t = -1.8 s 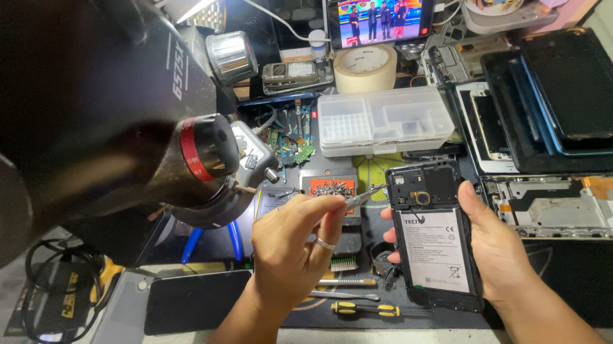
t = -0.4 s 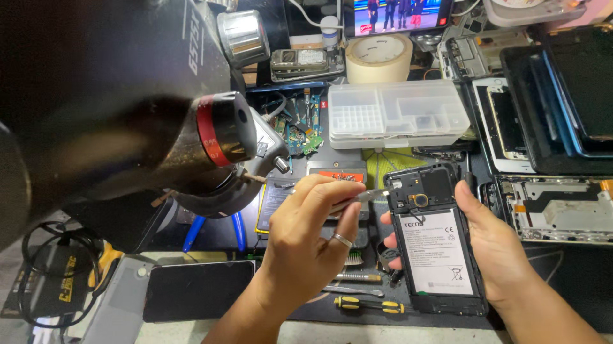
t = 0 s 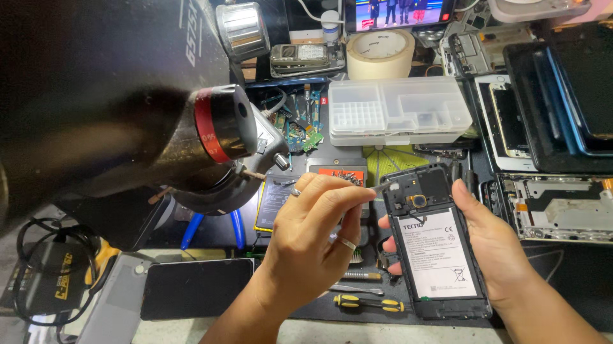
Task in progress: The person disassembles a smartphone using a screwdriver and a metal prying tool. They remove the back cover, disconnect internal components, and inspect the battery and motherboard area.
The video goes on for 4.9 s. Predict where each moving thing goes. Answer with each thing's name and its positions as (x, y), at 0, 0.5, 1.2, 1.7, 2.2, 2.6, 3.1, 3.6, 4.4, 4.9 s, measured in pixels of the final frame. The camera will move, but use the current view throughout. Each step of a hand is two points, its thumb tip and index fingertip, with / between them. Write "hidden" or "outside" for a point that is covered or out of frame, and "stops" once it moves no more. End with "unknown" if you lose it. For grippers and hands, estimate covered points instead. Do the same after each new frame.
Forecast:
black Tecno smartphone with exposed battery: (434, 241) (432, 241) (434, 246) (444, 239) (440, 239) (439, 238) (442, 234) (450, 242) (444, 243) (448, 240)
silver metal prying tool: (362, 195) (375, 200) (376, 203) (380, 200) (380, 199) (380, 201) (380, 197) (375, 195) stops
left hand: (356, 209)/(366, 190) (364, 215)/(372, 199) (366, 205)/(369, 192) (376, 209)/(374, 194) (375, 211)/(376, 190) (383, 211)/(379, 191) (368, 204)/(367, 194) (367, 194)/(366, 185) (365, 194)/(362, 183) (361, 191)/(358, 182)
right hand: (459, 180)/(396, 197) (457, 181)/(394, 201) (454, 198)/(399, 213) (469, 192)/(414, 203) (465, 191)/(414, 203) (466, 190)/(411, 203) (468, 180)/(412, 196) (488, 181)/(410, 196) (478, 182)/(407, 195) (485, 178)/(408, 192)

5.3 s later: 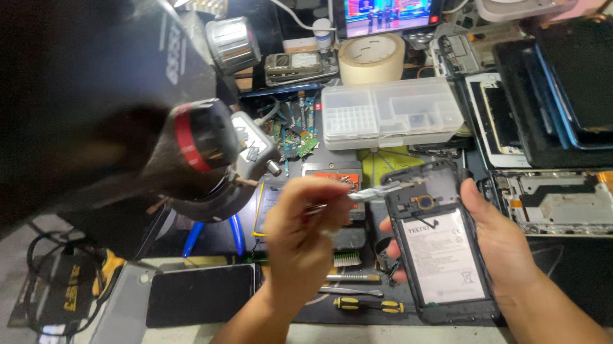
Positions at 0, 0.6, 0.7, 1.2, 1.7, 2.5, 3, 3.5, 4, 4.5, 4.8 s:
black Tecno smartphone with exposed battery: (437, 242) (435, 234) stops
silver metal prying tool: (360, 195) (363, 202) (361, 210) (369, 211) (379, 219) (384, 220) (384, 220) (385, 218) (388, 211) (390, 210) (385, 212)
left hand: (344, 201)/(341, 189) (355, 215)/(352, 206) (356, 213)/(348, 205) (352, 225)/(358, 210) (361, 234)/(371, 220) (368, 257)/(387, 230) (368, 260)/(389, 228) (365, 246)/(377, 222) (384, 238)/(379, 207) (381, 232)/(387, 210) (381, 229)/(377, 208)
right hand: (473, 178)/(398, 196) (469, 177)/(401, 191) (469, 174)/(400, 187) (470, 170)/(401, 183) (465, 179)/(401, 195) (462, 179)/(402, 199) (460, 184)/(402, 201) (462, 189)/(406, 204) (461, 183)/(409, 203) (458, 184)/(405, 201) (456, 184)/(402, 202)

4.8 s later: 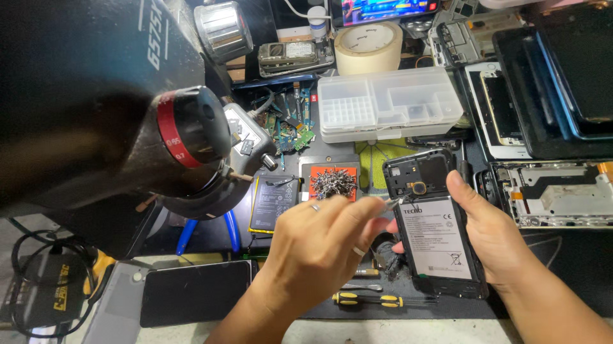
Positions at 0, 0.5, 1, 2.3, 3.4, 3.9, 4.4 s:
left hand: (382, 221)/(378, 200) (368, 215)/(365, 200) (376, 219)/(373, 206) (374, 212)/(366, 198) (376, 225)/(370, 203) (372, 209)/(373, 200) (367, 204)/(372, 197)
right hand: (457, 177)/(402, 195) (459, 172)/(401, 194) (457, 173)/(398, 194) (453, 182)/(401, 202) (443, 182)/(402, 197) (447, 183)/(407, 196) (452, 187)/(407, 193)

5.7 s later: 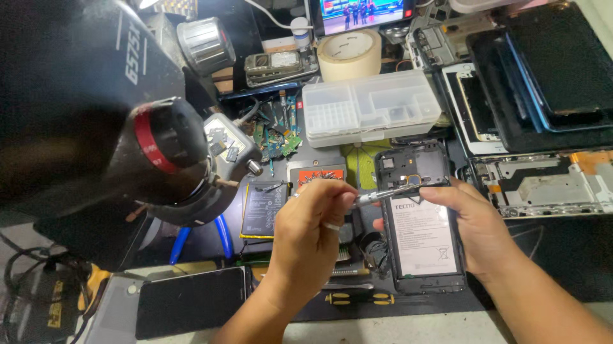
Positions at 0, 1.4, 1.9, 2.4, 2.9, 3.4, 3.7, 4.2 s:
black Tecno smartphone with exposed battery: (420, 218) (423, 207) (418, 203) (418, 208) (416, 217) (418, 218) (412, 217) (418, 218)
left hand: (349, 196)/(346, 193) (358, 203)/(351, 199) (370, 215)/(351, 205) (360, 193)/(349, 186) (350, 199)/(343, 198) (357, 203)/(347, 194) (360, 207)/(352, 194) (357, 207)/(353, 195)
right hand: (428, 190)/(396, 188) (430, 169)/(394, 186) (425, 165)/(399, 173) (421, 177)/(397, 178) (416, 189)/(396, 181) (420, 190)/(396, 184) (419, 200)/(397, 183) (418, 189)/(397, 184)

